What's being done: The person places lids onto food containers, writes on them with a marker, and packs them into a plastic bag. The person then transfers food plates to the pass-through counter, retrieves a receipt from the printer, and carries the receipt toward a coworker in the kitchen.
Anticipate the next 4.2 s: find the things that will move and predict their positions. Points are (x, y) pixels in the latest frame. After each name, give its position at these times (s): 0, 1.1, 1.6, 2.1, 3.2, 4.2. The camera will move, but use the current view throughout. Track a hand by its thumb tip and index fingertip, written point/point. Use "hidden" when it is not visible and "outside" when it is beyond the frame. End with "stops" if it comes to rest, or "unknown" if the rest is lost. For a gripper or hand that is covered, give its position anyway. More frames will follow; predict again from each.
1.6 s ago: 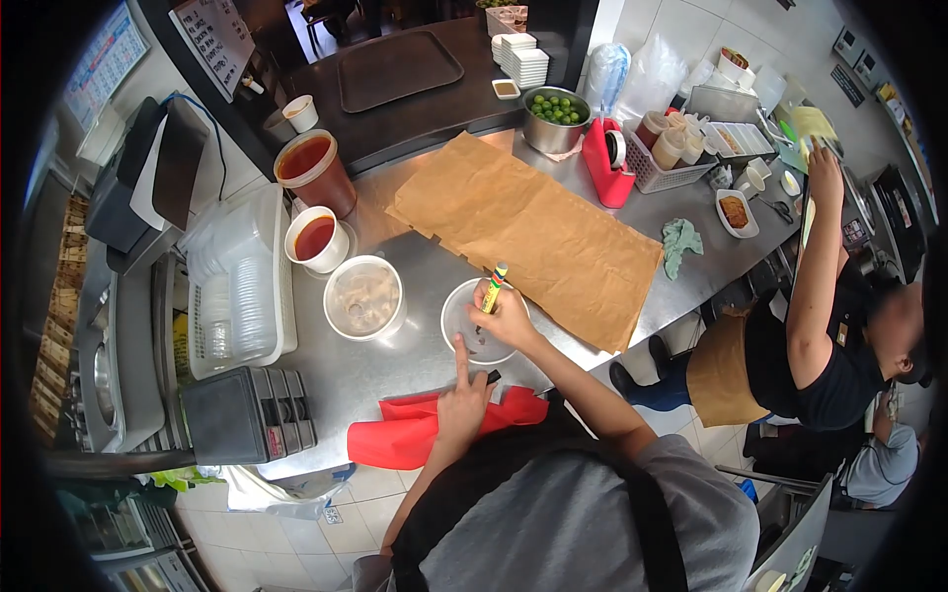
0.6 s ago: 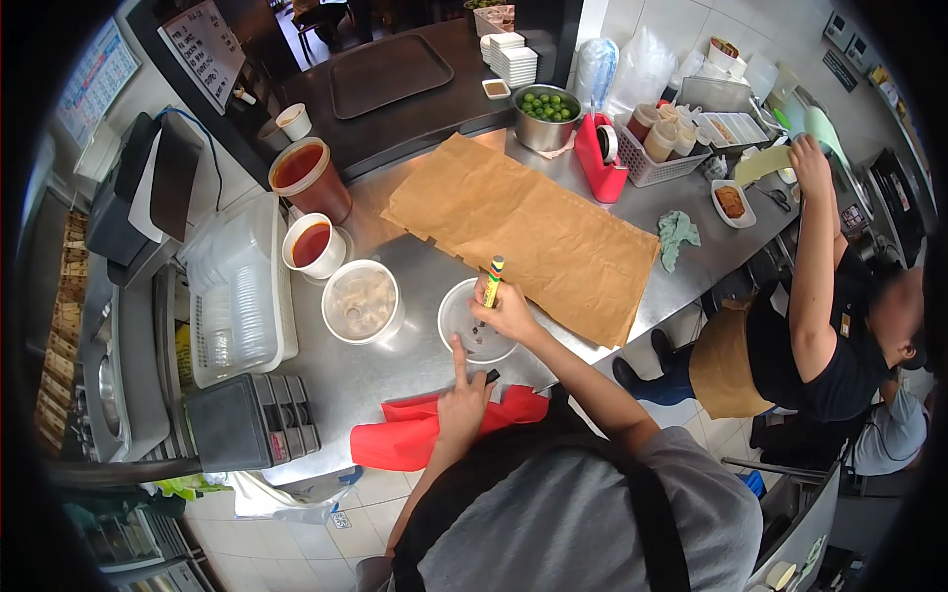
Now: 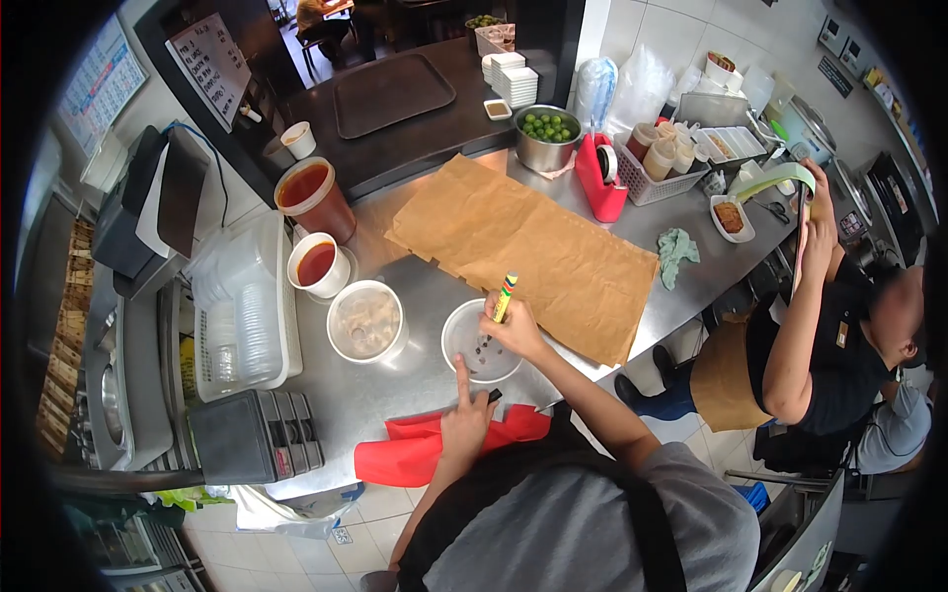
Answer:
yellow marker pen: (504, 300) (511, 297) (423, 281) (385, 300) stops
black marker cap: (495, 395) (481, 398) (435, 385) (453, 391) stops
left hand: (494, 402)/(479, 400) (478, 406)/(467, 399) (435, 395)/(425, 391) (453, 397)/(438, 404) stops
right hand: (479, 317)/(492, 316) (484, 309)/(494, 309) (381, 309)/(399, 308) (353, 331)/(365, 324) (356, 328)/(365, 322) (357, 323)/(364, 319)

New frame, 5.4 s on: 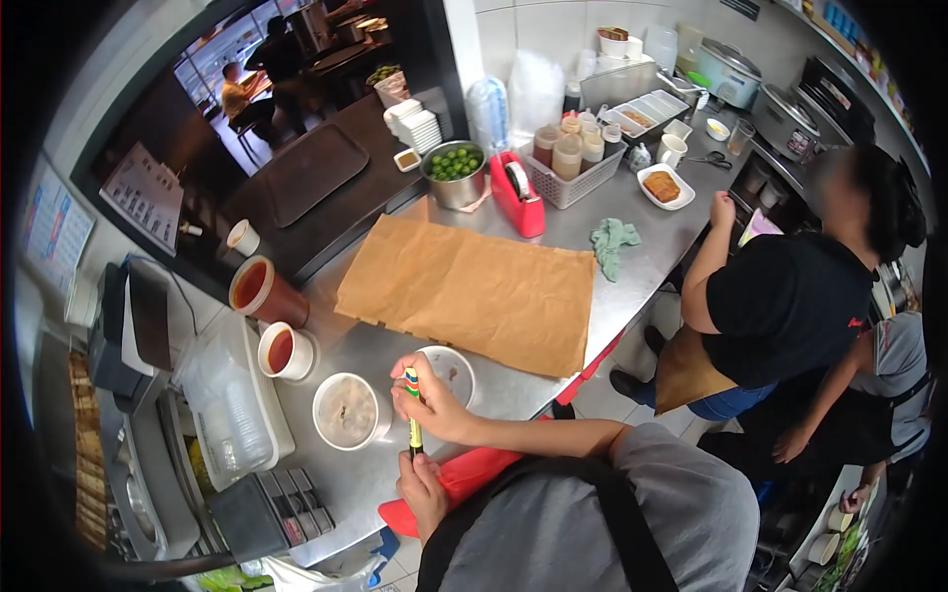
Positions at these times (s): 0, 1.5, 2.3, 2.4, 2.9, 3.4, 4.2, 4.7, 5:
yellow marker pen: (413, 410) (506, 150) stops
red carrier bag: (456, 481) (631, 238) (564, 298) (565, 301) (564, 320) (539, 268) (579, 306) (570, 350) (569, 350)
left hand: (418, 450)/(427, 459) (617, 232)/(611, 229) (569, 380)/(548, 341) (569, 355)/(560, 338) (561, 330)/(542, 312) (461, 288)/(461, 300) (528, 392)/(529, 375) (467, 406)/(465, 390) (499, 407)/(499, 391)
right hand: (395, 391)/(396, 371) (665, 248)/(677, 265) (605, 243)/(606, 249) (605, 246)/(604, 253) (578, 285)/(577, 275) (654, 233)/(656, 206) (644, 218)/(651, 209) (655, 287)/(643, 280) (628, 266)/(616, 265)

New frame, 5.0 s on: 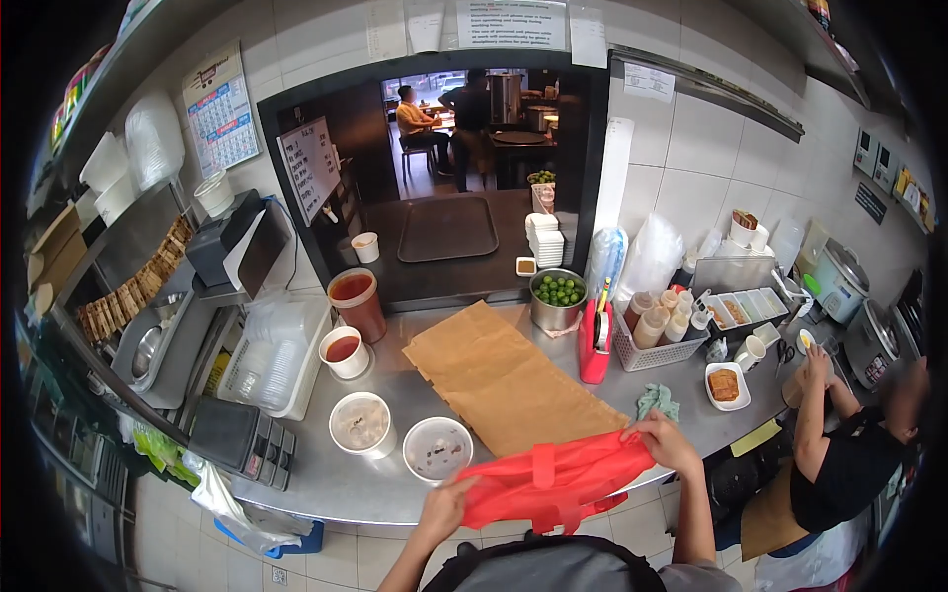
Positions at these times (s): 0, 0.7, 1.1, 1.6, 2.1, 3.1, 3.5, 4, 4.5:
lidded white bowl with dark food bits: (438, 450) (437, 450) (411, 455) (435, 404) (439, 503) (445, 459) (427, 452) (443, 448) (433, 445)
red carrier bag: (548, 480) (488, 517) (497, 507) (474, 500) (427, 500) (421, 462) (451, 468) stops
left hand: (470, 488)/(478, 478) (441, 564)/(438, 513) (439, 563)/(441, 508) (423, 560)/(418, 504) (419, 494)/(409, 450) (440, 513)/(438, 510) (464, 505)/(457, 503) (429, 507)/(428, 497) (429, 499)/(435, 480)
right hand: (635, 440)/(626, 435) (462, 443)/(465, 445) (443, 428)/(445, 433) (469, 380)/(470, 386) (445, 467)/(452, 461) (444, 416)/(441, 410) (442, 422)/(443, 420) (443, 414)/(440, 414) (432, 412)/(432, 415)

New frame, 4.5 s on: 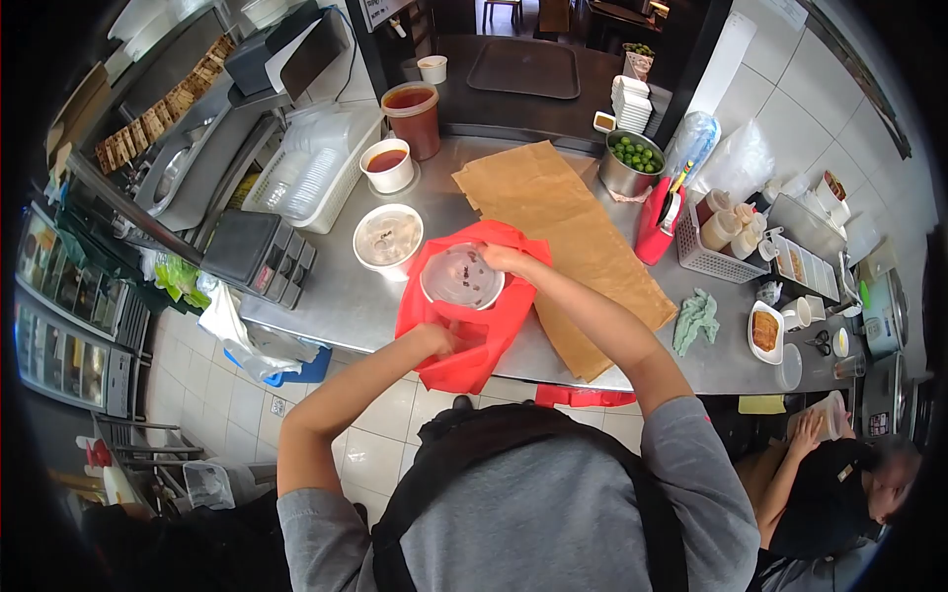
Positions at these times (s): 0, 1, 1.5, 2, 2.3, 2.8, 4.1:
lidded white bowl with dark food bits: (462, 277) (470, 247) stops
lidded white bowl with pale food: (388, 237) (380, 231) (360, 229) (416, 289) (426, 296) (424, 299) hidden
red carrier bag: (471, 308) (453, 287) (454, 289) (447, 286) (446, 278) (451, 281) (457, 292)
left hand: (442, 337)/(454, 317) (426, 329)/(428, 316) (417, 345)/(396, 305) (372, 317)/(374, 288) (357, 306)/(351, 280) (379, 329)/(389, 329) (343, 296)/(350, 246)
right hand: (470, 238)/(469, 243) (388, 224)/(398, 229) (390, 214)/(398, 214) (454, 271)/(466, 275) (462, 286)/(471, 292) (442, 305)/(426, 284) (405, 264)/(411, 262)

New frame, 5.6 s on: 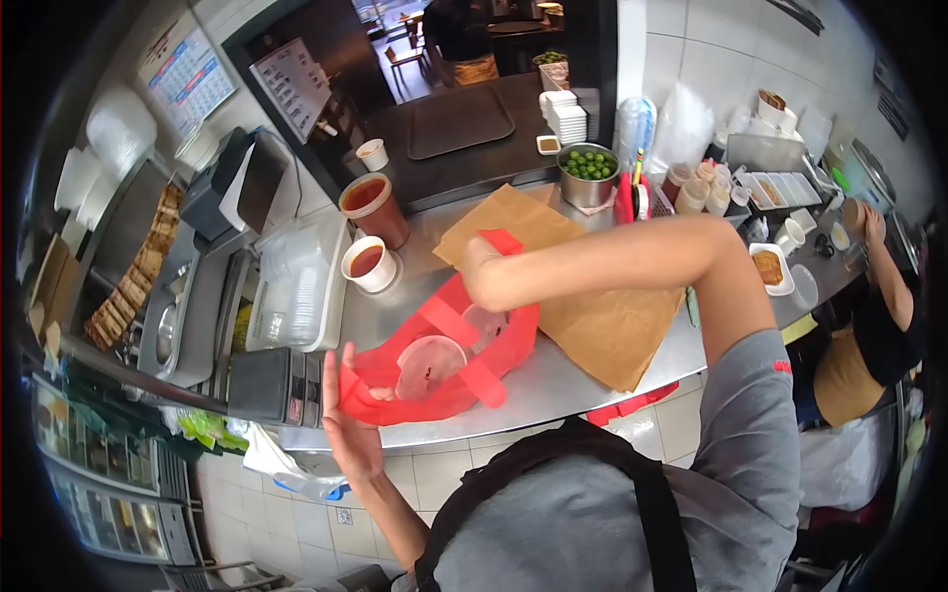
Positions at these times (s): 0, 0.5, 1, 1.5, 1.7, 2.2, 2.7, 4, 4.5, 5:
red carrier bag: (444, 352) (466, 358) (469, 348) (455, 348) (495, 345) (489, 341) (464, 347) (446, 332) (458, 312) (458, 306)
left hand: (325, 415)/(335, 349) (401, 455)/(378, 400) (439, 410)/(431, 400) (387, 381)/(374, 367) (477, 366)/(460, 338) (479, 375)/(455, 344) (432, 419)/(435, 403) (406, 330)/(402, 278) (401, 339)/(387, 297) (460, 370)/(425, 344)
right hand: (479, 291)/(473, 277) (479, 335)/(479, 327) (444, 351)/(446, 350) (453, 364)/(451, 354) (472, 357)/(462, 348) (520, 361)/(505, 354) (758, 224)/(764, 213) (426, 324)/(414, 318) (438, 262)/(419, 264) outside

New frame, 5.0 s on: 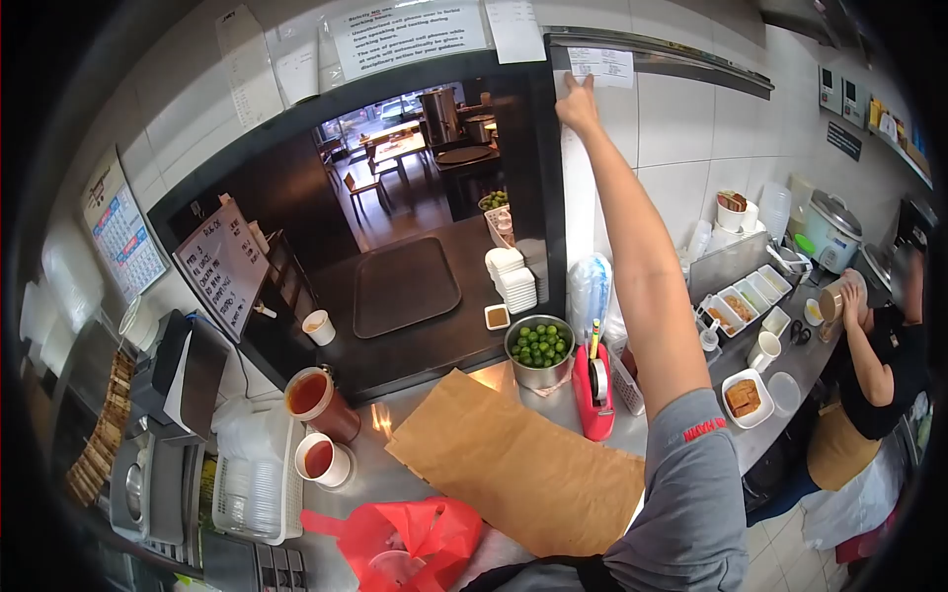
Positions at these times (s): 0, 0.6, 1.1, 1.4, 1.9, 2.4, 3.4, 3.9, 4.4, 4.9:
red carrier bag: (407, 545) (382, 573) (401, 570) (409, 568) (368, 462) (388, 278) (393, 288) stops
flat brown paper bags: (518, 468) (518, 468) (518, 468) (518, 468) (518, 468) (518, 468) (518, 468) (529, 461) (535, 472) (542, 488)
left hand: outside/(379, 581) outside/(312, 580) (414, 567)/(382, 535) (381, 551)/(371, 535) (332, 388)/(334, 376) (372, 243)/(372, 236) (621, 502)/(704, 530) unknown
right hand: (564, 94)/(571, 66) (399, 589)/(356, 558) (412, 525)/(404, 522) (426, 547)/(413, 535) (516, 527)/(518, 501) (518, 523)/(518, 500) (509, 545)/(504, 520) (504, 508)/(519, 485) unknown

